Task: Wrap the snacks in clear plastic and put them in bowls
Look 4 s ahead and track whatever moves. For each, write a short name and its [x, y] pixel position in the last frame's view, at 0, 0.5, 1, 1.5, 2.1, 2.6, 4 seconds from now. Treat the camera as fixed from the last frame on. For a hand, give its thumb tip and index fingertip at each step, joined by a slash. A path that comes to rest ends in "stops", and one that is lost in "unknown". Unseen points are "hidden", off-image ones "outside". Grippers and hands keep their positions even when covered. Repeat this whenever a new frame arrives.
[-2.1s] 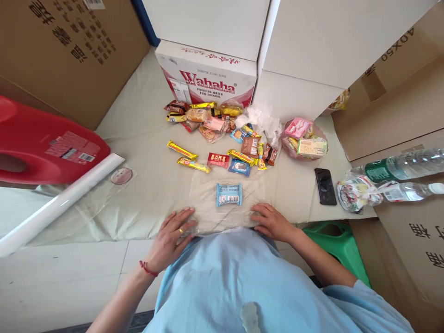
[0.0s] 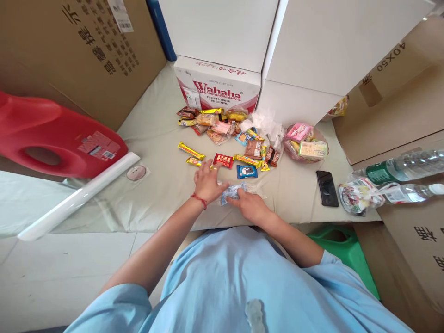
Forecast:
light blue snack packet: [232, 193] [233, 193] [242, 191] [223, 189] [276, 159] [312, 138] [317, 137]
clear plastic wrap sheet: [233, 192] [236, 191] [241, 189] [222, 189] [276, 159] [311, 138] [317, 137]
left hand: [225, 179]/[219, 167] [235, 193]/[237, 189] [237, 203]/[244, 195] [201, 206]/[209, 202] [200, 205]/[205, 203] [200, 201]/[206, 200] [197, 203]/[202, 202]
right hand: [238, 204]/[228, 200] [238, 201]/[233, 198] [251, 189]/[252, 186] [218, 198]/[223, 190] [287, 162]/[282, 152] [316, 135]/[316, 135] [276, 154]/[275, 150]

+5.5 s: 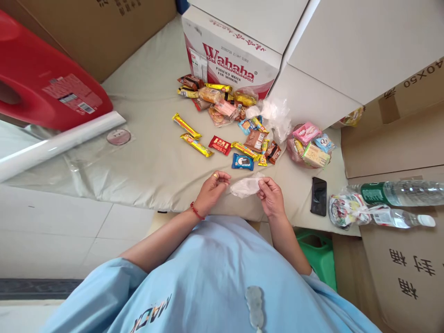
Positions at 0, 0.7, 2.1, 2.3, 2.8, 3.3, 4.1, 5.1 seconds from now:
clear plastic wrap sheet: [246, 187] [199, 184] [226, 173] [219, 176] [181, 181] [176, 187] [234, 198] [224, 195]
left hand: [226, 183]/[229, 179] [204, 171]/[200, 176] [209, 172]/[208, 176] [210, 172]/[211, 178] [210, 182]/[206, 184] [186, 167]/[181, 169] [205, 186]/[201, 180] [210, 186]/[213, 171]
right hand: [259, 182]/[261, 183] [246, 175]/[250, 180] [230, 185]/[228, 186] [231, 184]/[231, 187] [218, 185]/[218, 184] [254, 174]/[258, 175] [270, 179]/[272, 180] [273, 189]/[274, 188]

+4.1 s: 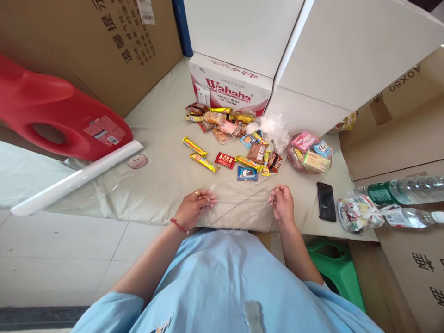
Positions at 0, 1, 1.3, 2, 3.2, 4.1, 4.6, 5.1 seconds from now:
clear plastic wrap sheet: [241, 205] [232, 205] [223, 210] [223, 210] [226, 206] [219, 191] [220, 193] [222, 196]
brown snack packet: [257, 153] [257, 153] [257, 151] [253, 157] [231, 199] [235, 198] [233, 192] [234, 194]
left hand: [214, 199]/[210, 193] [218, 199]/[220, 184] [218, 199]/[220, 185] [218, 199]/[220, 184] [193, 232]/[204, 218] [228, 212]/[238, 206] [234, 204]/[242, 199] unknown
right hand: [275, 187]/[277, 188] [278, 196]/[280, 196] [262, 153]/[264, 147] [252, 166]/[251, 149] [248, 231]/[242, 225] [235, 177]/[231, 166] [239, 193]/[235, 193] [235, 208]/[225, 204]

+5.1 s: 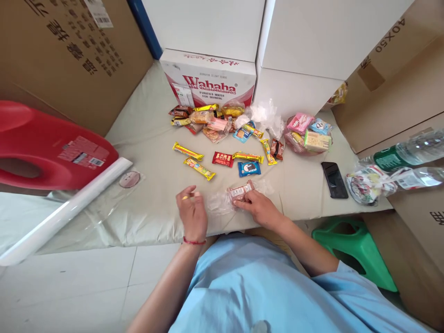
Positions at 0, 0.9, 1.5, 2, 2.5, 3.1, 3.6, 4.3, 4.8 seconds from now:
clear plastic wrap sheet: [229, 197] [246, 188] [228, 187] [270, 167] [316, 125] stops
brown snack packet: [240, 192] [250, 190] [227, 188] [268, 168] [315, 125] stops
clear plastic wrap sheet: hidden hidden hidden hidden hidden hidden hidden [266, 152] [243, 191]
right hand: [245, 207]/[233, 204] [262, 187]/[263, 184] [225, 196]/[226, 194] [284, 168]/[276, 160] [310, 123]/[311, 127] [323, 120]/[320, 123] [321, 117]/[315, 118] [270, 155]/[269, 151] [251, 185]/[249, 174]

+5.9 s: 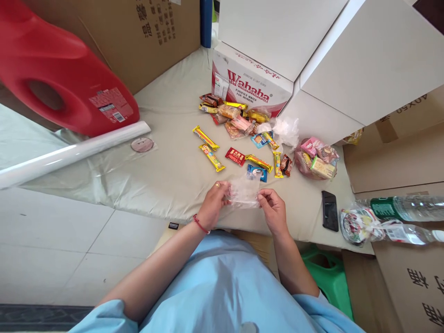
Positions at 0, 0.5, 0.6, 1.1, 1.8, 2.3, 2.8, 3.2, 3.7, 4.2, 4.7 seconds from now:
clear plastic wrap sheet: [243, 191] [254, 185] [264, 185] [258, 200] [259, 183] [271, 190] [288, 194] [286, 197] [291, 204] [279, 204] [260, 208]
left hand: [229, 182]/[230, 186] [233, 188]/[233, 190] [237, 196]/[241, 196] [243, 193]/[238, 192] [207, 195]/[202, 198] [221, 199]/[228, 201] [218, 199]/[221, 192] [256, 205]/[263, 203] [244, 199]/[246, 186] [240, 207]/[241, 186] [236, 205]/[239, 186]
right hand: [259, 196]/[257, 195] [271, 194]/[272, 193] [280, 191]/[271, 192] [244, 202]/[240, 201] [275, 205]/[273, 207] [249, 196]/[253, 179] [287, 197]/[289, 189] [237, 212]/[234, 200] [279, 210]/[271, 205] [271, 190]/[269, 191] [275, 169]/[278, 167]

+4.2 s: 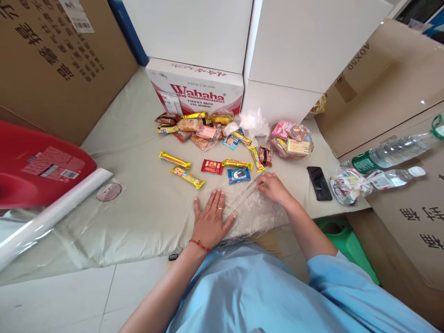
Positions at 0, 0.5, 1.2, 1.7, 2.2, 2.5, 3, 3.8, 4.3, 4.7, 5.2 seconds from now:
clear plastic wrap sheet: [250, 208] [230, 220] [230, 220] [230, 220] [230, 220] [230, 220] [230, 220] [230, 220] [236, 207] [232, 205] [231, 207]
yellow snack bar: [257, 159] [255, 156] [241, 156] [238, 155] [247, 149] [236, 194] [234, 198] [229, 202] [233, 201] [233, 201] [237, 198]
yellow snack bar: [237, 164] [237, 164] [237, 164] [236, 163] [246, 156] [236, 200] [235, 204] [237, 217] [239, 213] [239, 213] [243, 209]
left hand: [233, 213]/[227, 192] [229, 213]/[225, 194] [228, 213]/[224, 195] [228, 213]/[224, 195] [228, 212]/[221, 192] [226, 210]/[220, 192] [220, 210]/[217, 190] [198, 225]/[211, 207] [201, 237]/[208, 235] [187, 202]/[184, 198] [238, 214]/[241, 200]
right hand: [258, 186]/[257, 187] [256, 163]/[259, 160] [239, 163]/[241, 158] [240, 169]/[243, 157] [250, 162]/[250, 152] [246, 203]/[240, 193] [244, 208]/[238, 200] [241, 227]/[233, 200] [263, 225]/[256, 224] [256, 191]/[255, 193] [256, 189]/[256, 190]

